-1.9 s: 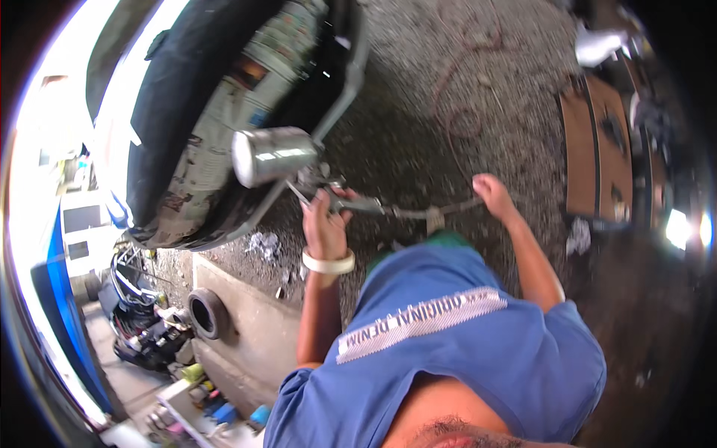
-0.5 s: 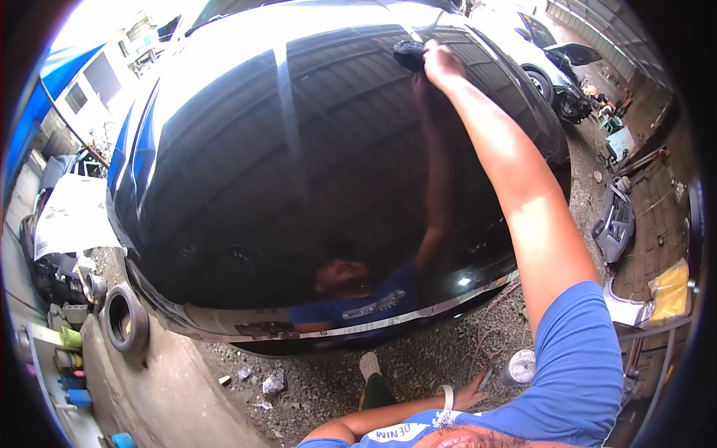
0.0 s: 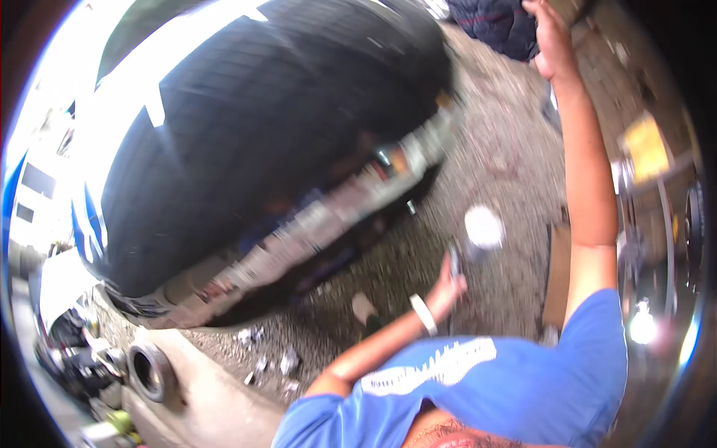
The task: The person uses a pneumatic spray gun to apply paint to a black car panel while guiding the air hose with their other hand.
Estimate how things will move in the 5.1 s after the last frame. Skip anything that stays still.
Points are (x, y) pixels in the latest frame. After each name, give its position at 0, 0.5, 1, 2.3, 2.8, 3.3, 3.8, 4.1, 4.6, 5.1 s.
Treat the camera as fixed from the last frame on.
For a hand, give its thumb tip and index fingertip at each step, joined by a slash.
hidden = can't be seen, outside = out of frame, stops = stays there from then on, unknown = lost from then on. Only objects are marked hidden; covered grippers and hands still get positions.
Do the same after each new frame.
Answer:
silver spray gun with paint cup: (473, 241) (559, 265) (588, 291) (617, 325) (613, 324) (544, 332) (456, 362) (409, 372) (364, 384) (355, 386)
dark cloth rag: (495, 25) (585, 366) (583, 368) (587, 397) (589, 389) (536, 393) (459, 408) (411, 415) (374, 427) (368, 430)
long reddish air hose: (505, 241) (589, 264) (621, 279) (590, 320) (572, 325) (542, 286) (487, 306) (445, 341) (414, 358) (402, 363)
left hand: (464, 278)/(447, 250) (555, 298)/(551, 272) (578, 330)/(580, 300) (561, 371)/(573, 351) (556, 368)/(572, 364) (519, 370)/(521, 365) (459, 393)/(462, 386) (417, 398)/(419, 384) (385, 405)/(388, 397) (379, 407)/(383, 402)
right hand: (532, 5)/outside (575, 337)/(572, 332) (552, 342)/(566, 320) (582, 355)/(588, 339) (593, 341)/(591, 320) (532, 353)/(527, 348) (451, 381)/(451, 377) (405, 387)/(402, 384) (361, 400)/(367, 394) (353, 401)/(359, 395)

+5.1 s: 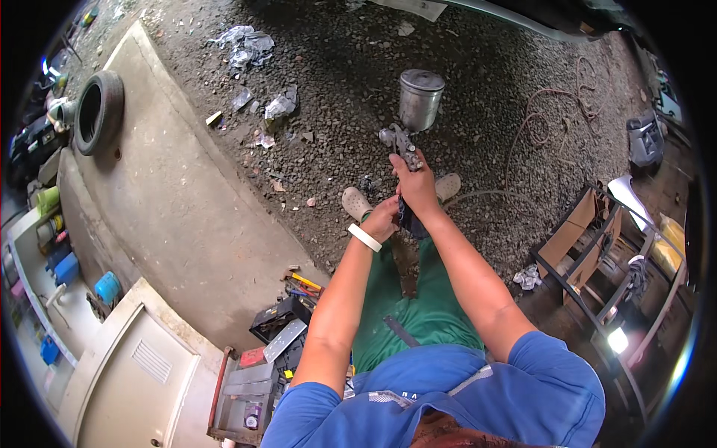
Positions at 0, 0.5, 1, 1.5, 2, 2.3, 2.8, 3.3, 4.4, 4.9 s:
silver spray gun with paint cup: (407, 134) (418, 136) (452, 136) (534, 108) (599, 78) (603, 79) (558, 46) outside (623, 75) (606, 50)
dark cloth rag: (410, 221) (419, 219) (445, 214) (518, 164) (583, 116) (582, 108) (544, 105) hidden (600, 110) (589, 101)
long reddish air hose: (522, 125) (528, 128) (555, 123) (582, 124) (576, 149) (562, 144) (580, 100) (534, 67) (553, 101) (555, 108)
left hand: (404, 201)/(414, 195) (412, 205)/(421, 197) (438, 200)/(444, 189) (511, 157)/(513, 152) (473, 181)/(467, 180) (422, 210)/(418, 207) (382, 233)/(375, 227) (351, 238)/(346, 231) (417, 200)/(411, 194) (391, 196)/(383, 190)
right hand: (393, 157)/(398, 158) (405, 158)/(411, 159) (444, 157)/(443, 154) (532, 126)/(526, 123) (593, 79)/(584, 82) (596, 78)/(589, 85) (544, 51)/(545, 55) (375, 1)/(391, 1) (610, 74)/(607, 79) (596, 54)/(589, 61)

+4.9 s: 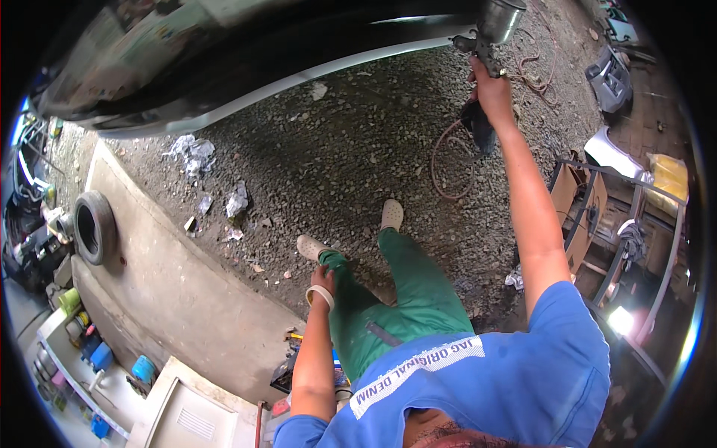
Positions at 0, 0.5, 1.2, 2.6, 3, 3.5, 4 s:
silver spray gun with paint cup: (486, 43) (235, 100) (352, 49) (522, 8) (467, 10) (268, 43) (131, 130)
dark cloth rag: (478, 125) (280, 194) (376, 157) (519, 70) (458, 98) (309, 150) (176, 198)
long reddish air hose: (435, 157) (360, 173) (440, 112) (461, 117) (430, 161) (407, 135) (314, 221)
left hand: (330, 271)/(325, 266) (289, 299)/(286, 294) (298, 294)/(296, 290) (324, 263)/(319, 259) (305, 272)/(301, 266) (283, 299)/(280, 294) (283, 308)/(282, 302)
right hand: (471, 60)/(469, 71) (225, 134)/(244, 125) (333, 81)/(347, 82) (514, 14)/(516, 26) (446, 22)/(443, 29) (252, 71)/(266, 71) (114, 148)/(133, 143)

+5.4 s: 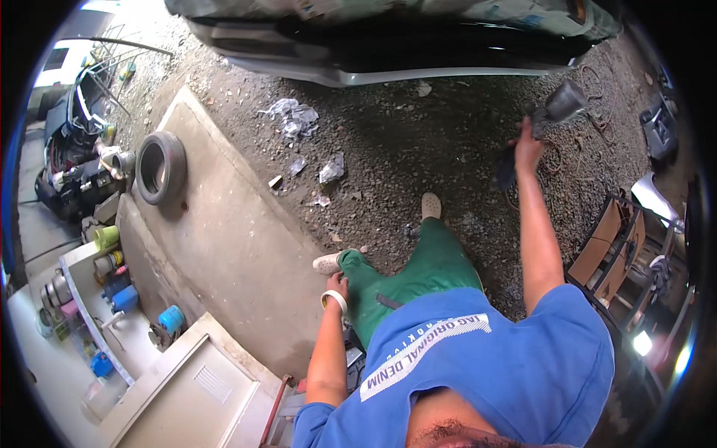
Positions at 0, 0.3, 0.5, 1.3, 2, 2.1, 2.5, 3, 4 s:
silver spray gun with paint cup: (547, 116) (425, 130) (373, 126) (331, 99) (220, 88) (214, 89) (277, 92) (247, 79) (231, 61)
dark cloth rag: (505, 167) (399, 197) (345, 185) (307, 156) (222, 145) (216, 145) (259, 160) (236, 145) (226, 132)
long reddish air hose: (566, 146) (471, 172) (436, 174) (382, 155) (259, 148) (249, 139) (286, 159) (267, 146) (261, 133)
left hand: (346, 276)/(343, 270) (318, 292)/(316, 288) (301, 299)/(299, 294) (260, 259)/(246, 251) (242, 247)/(228, 230) (240, 243)/(227, 227) (237, 234)/(226, 219) (233, 224)/(226, 216) (215, 220)/(215, 218)
right hand: (526, 118)/(526, 118) (408, 141)/(411, 141) (355, 136)/(363, 133) (312, 114)/(323, 118) (211, 106)/(227, 101) (204, 107)/(219, 102) (261, 109)/(275, 113) (233, 94)/(247, 94) (216, 75)/(236, 76)

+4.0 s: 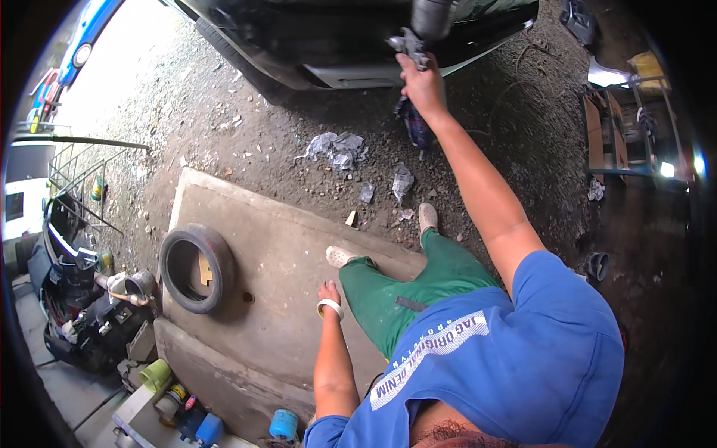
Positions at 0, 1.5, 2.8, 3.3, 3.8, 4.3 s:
silver spray gun with paint cup: (417, 41) (503, 38) (397, 408) (335, 437) (335, 353) (262, 160)
dark cloth rag: (413, 123) (492, 110) (341, 424) (314, 402) (286, 376) (216, 216)
long reddish air hose: (499, 101) (470, 159) (409, 309) (387, 314) (328, 280) (217, 195)
left hand: (331, 280)/(323, 281) (355, 283)/(345, 280) (291, 281)/(293, 267) (262, 289)/(264, 275) (215, 269)/(218, 256) (193, 258)/(195, 242)
right hand: (398, 56)/(408, 62) (490, 47)/(485, 48) (369, 407)/(369, 402) (314, 438)/(322, 435) (304, 354)/(311, 351) (234, 176)/(242, 178)

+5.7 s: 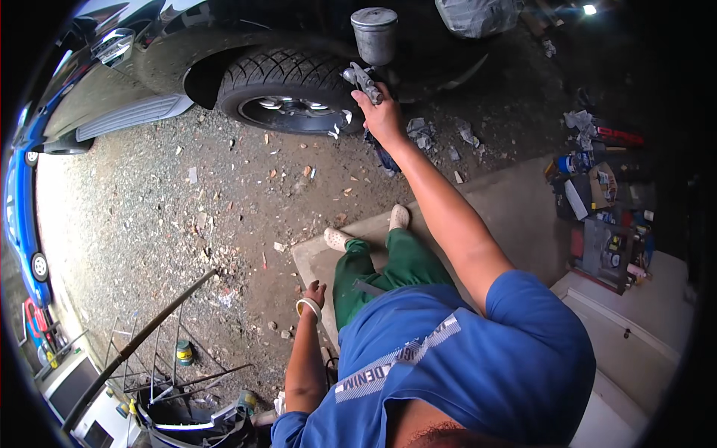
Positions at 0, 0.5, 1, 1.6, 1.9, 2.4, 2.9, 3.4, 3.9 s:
silver spray gun with paint cup: (365, 69) (482, 67) (492, 54) (516, 65) (491, 69) (409, 107) (390, 108) (390, 113) (413, 131)
dark cloth rag: (384, 153) (476, 142) (487, 128) (505, 131) (489, 138) (414, 182) (359, 159) (349, 150) (371, 153)
long reddish air hose: hidden (450, 162) (468, 167) (474, 170) (466, 166) (441, 157) (415, 150) (390, 143) (347, 153)
left hand: (324, 283)/(317, 279) (334, 272)/(327, 269) (338, 271)/(331, 267) (350, 271)/(343, 267) (353, 272)/(346, 269) (349, 275)/(336, 266) (330, 276)/(314, 258) (323, 280)/(310, 262) (320, 282)/(308, 261)
right hand: (355, 93)/(365, 94) (468, 83)/(473, 88) (483, 67)/(477, 64) (502, 74)/(504, 79) (478, 82)/(482, 87) (400, 131)/(400, 130) (366, 122)/(369, 120) (371, 120)/(366, 121) (401, 132)/(398, 132)

